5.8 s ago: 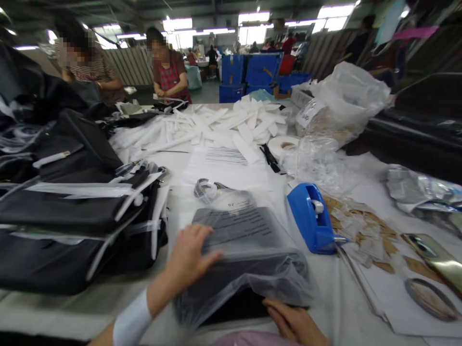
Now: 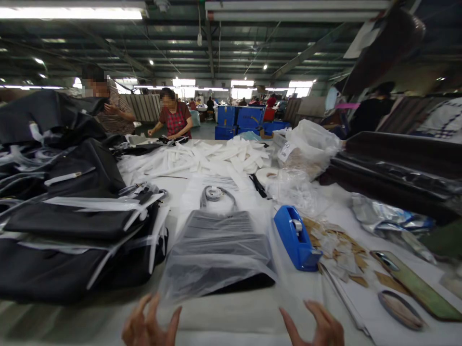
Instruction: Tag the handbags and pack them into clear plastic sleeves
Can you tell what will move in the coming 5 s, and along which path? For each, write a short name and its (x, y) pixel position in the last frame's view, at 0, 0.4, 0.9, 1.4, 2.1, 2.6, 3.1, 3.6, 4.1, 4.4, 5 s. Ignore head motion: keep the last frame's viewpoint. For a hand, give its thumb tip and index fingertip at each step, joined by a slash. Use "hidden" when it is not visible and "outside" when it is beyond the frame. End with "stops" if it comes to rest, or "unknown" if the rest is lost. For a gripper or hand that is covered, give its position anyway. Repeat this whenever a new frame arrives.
clear plastic sleeve: (219, 245) (223, 263) (224, 266) (224, 265) (223, 253) (223, 257) (226, 251) (226, 256) (223, 257) stops
left hand: (176, 304)/(159, 295) (144, 319)/(152, 306) (144, 330)/(150, 323) (149, 327)/(165, 312) (203, 326)/(221, 302) (203, 342)/(222, 320) (154, 306)/(186, 277) (170, 298)/(174, 306) (160, 280)/(163, 288) (159, 282)/(158, 284) (204, 316)/(215, 295)
right hand: (285, 308)/(301, 298) (318, 332)/(303, 316) (311, 332)/(302, 317) (318, 337)/(306, 306) (266, 315)/(248, 301) (303, 289)/(284, 286) (281, 300)/(269, 289) (285, 294)/(279, 291) (274, 266)/(272, 272) (272, 268)/(270, 273) (273, 271)/(269, 273)

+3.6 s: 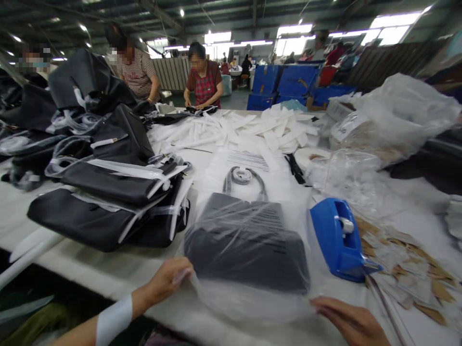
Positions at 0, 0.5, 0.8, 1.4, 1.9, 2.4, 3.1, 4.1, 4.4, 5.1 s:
clear plastic sleeve: (247, 242) (243, 240) (243, 239) (243, 239) (239, 237) stops
strip of clear tape: hidden hidden hidden hidden hidden hidden (387, 309) (263, 258) hidden hidden
left hand: (186, 270)/(190, 276) (179, 249)/(182, 255) (178, 251)/(178, 251) (218, 293)/(230, 278) (218, 278)/(226, 262) (218, 277)/(227, 262) (218, 278)/(226, 262) (217, 276)/(228, 257) (218, 276)/(229, 257) (194, 275)/(196, 255)
right hand: (318, 305)/(308, 298) (305, 267)/(300, 271) (301, 268)/(296, 270) (302, 272)/(295, 270) (338, 273)/(331, 272) (370, 252)/(366, 261) (388, 316)/(382, 330) (271, 269)/(274, 259) (285, 236)/(292, 235) (377, 254)/(371, 264)

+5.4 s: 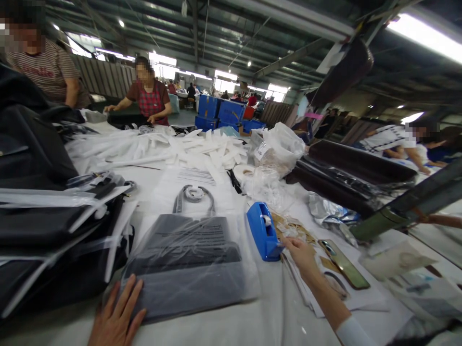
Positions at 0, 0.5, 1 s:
strip of clear tape: (279, 239) (282, 263) (152, 267)
left hand: (140, 310)/(142, 284) (139, 307)/(142, 282) (139, 301)/(141, 275)
right hand: (281, 238)/(280, 243) (283, 266)/(284, 275) (159, 269)/(162, 271)

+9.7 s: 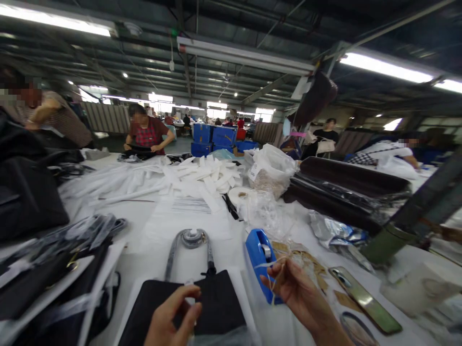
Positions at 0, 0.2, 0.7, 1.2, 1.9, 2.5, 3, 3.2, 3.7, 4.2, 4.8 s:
black handbag with wrapped straps: (191, 309) (191, 309) (191, 309) (191, 309) (184, 311) (183, 296) (172, 288) stops
brown hang tag with string: (280, 274) (262, 297) (246, 336) (228, 345) (214, 299) (180, 263) (179, 271) (178, 266) (179, 261) (176, 253) (199, 268)
left hand: (197, 301)/(196, 293) (231, 331)/(230, 318) (227, 341)/outside (223, 341)/outside (173, 262)/(167, 264) (174, 256)/(178, 257) (158, 250)/(159, 255) (162, 244)/(161, 249) (164, 248)/(161, 252) (154, 248)/(154, 251) (172, 259)/(175, 257)
right hand: (288, 259)/(282, 261) (271, 281)/(266, 280) (266, 323)/(259, 311) outside/(215, 323) (207, 288)/(208, 300) (176, 259)/(173, 265) (167, 250)/(167, 251) (161, 248)/(161, 253) (170, 243)/(172, 251) (178, 258)/(173, 245) (193, 255)/(193, 252)

